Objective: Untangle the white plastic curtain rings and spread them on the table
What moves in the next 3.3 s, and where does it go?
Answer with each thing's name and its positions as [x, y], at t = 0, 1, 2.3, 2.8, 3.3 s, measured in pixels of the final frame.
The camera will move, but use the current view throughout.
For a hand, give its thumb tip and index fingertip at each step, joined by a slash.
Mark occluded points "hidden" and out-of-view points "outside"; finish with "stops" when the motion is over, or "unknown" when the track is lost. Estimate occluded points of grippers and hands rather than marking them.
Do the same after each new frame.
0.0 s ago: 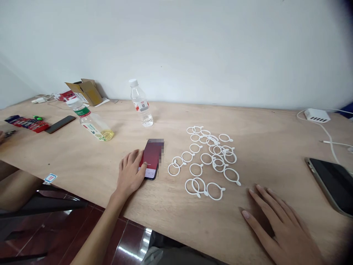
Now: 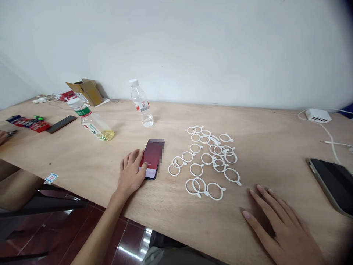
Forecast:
pile of white curtain rings: [211, 155] [211, 155] [208, 153] [204, 138] [207, 140]
right hand: [249, 216]/[251, 190] [249, 217]/[252, 191] [186, 188]/[179, 174] [190, 156]/[190, 147] [213, 167]/[208, 161]

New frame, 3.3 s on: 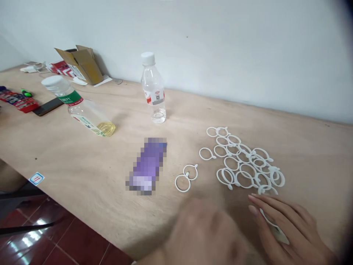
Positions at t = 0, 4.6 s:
left hand: [230, 230]/[227, 223] outside

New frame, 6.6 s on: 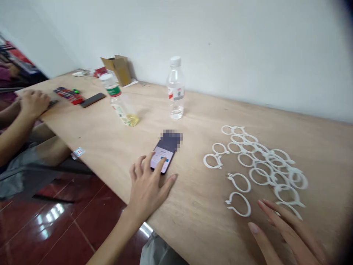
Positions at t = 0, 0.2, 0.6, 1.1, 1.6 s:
white plastic curtain ring: [240, 204] [240, 204] [245, 206] [249, 232] [246, 230]
white plastic curtain ring: [288, 211] [288, 211] [300, 237] [252, 184] [253, 192]
left hand: [169, 175]/[162, 159] [183, 188]/[183, 174] [242, 221]/[252, 205] [226, 218]/[247, 229] [212, 208]/[226, 206]
right hand: [254, 224]/[257, 200] [289, 233]/[293, 213] [307, 253]/[300, 249] [239, 184]/[244, 189] [250, 194]/[247, 200]

